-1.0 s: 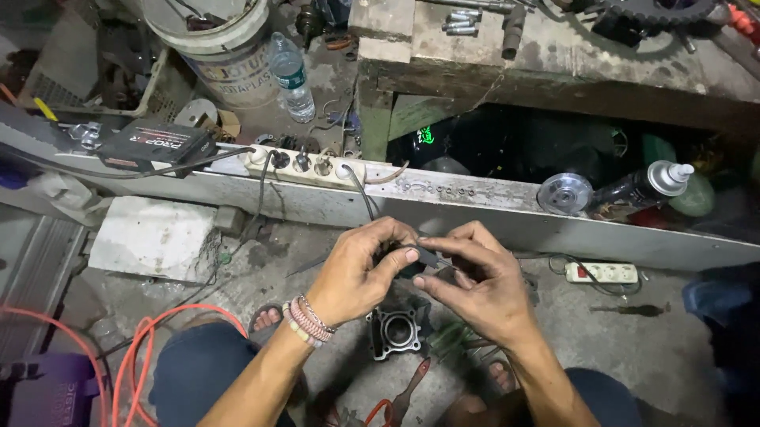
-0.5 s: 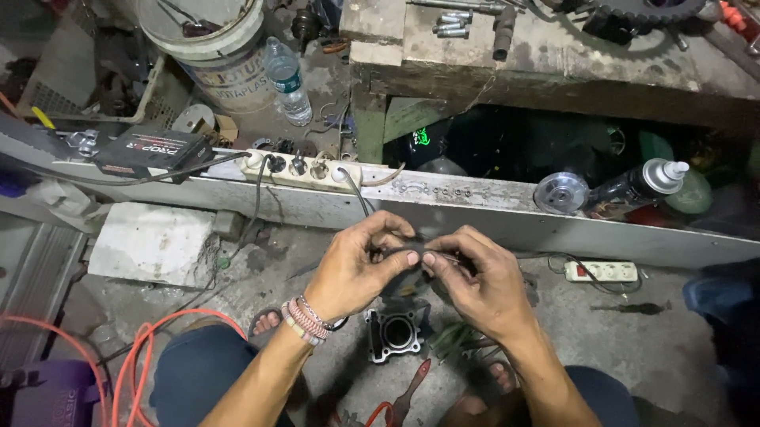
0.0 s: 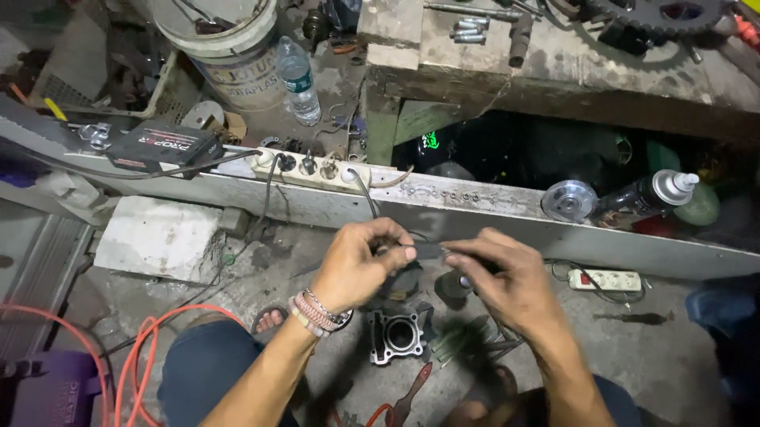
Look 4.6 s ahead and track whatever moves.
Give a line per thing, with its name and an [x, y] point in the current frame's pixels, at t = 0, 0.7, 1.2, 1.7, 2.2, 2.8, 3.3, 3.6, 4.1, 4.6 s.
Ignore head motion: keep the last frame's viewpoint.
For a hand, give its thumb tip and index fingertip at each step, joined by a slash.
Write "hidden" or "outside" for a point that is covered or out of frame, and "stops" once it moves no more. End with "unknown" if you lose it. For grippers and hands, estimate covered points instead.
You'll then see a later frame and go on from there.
dark grey cloth rag: [406, 268] [411, 269] [425, 248] [421, 267] [396, 245] [445, 239] [427, 268] [407, 241] [429, 254] [430, 266]
thin metal hex key: [451, 250] [442, 256] [457, 258] hidden hidden hidden [434, 299] hidden hidden hidden
left hand: [411, 253]/[410, 249] [417, 249]/[415, 242] [425, 240]/[417, 239] [439, 254]/[430, 233] [411, 226]/[402, 219] [401, 223]/[391, 219] [418, 259]/[415, 249] [419, 241]/[411, 228] [434, 237]/[435, 226] [434, 239]/[443, 203]
right hand: [455, 257]/[445, 252] [435, 259]/[431, 245] [438, 248]/[434, 236] [448, 260]/[445, 255] [375, 286]/[404, 230] [426, 238]/[435, 245] [415, 247]/[427, 222] [428, 254]/[441, 222] [439, 240]/[435, 231] [443, 246]/[439, 233]

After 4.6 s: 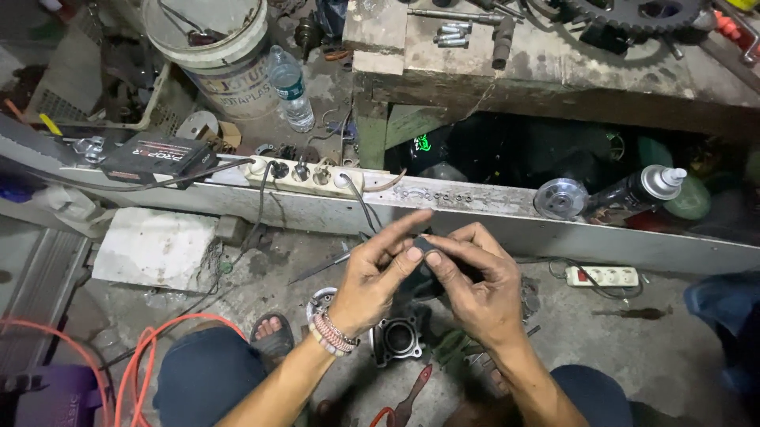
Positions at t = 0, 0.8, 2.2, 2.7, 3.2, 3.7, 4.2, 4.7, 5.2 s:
dark grey cloth rag: [418, 268] [404, 258] [401, 264] [401, 268] [399, 262] [398, 255] [408, 255] [406, 262] [413, 266]
left hand: [421, 241]/[430, 205] [412, 245]/[420, 244] [426, 258]/[416, 251] [427, 251]/[417, 251] [420, 255]/[413, 251] [420, 257]/[414, 245] [416, 251]/[422, 243] [423, 254]/[417, 249] [419, 246]/[427, 239]
right hand: [430, 248]/[427, 235] [418, 256]/[419, 241] [435, 244]/[428, 249] [427, 244]/[424, 250] [419, 240]/[415, 245] [430, 236]/[418, 238] [417, 246]/[435, 241] [412, 251]/[430, 248] [406, 284]/[399, 232]

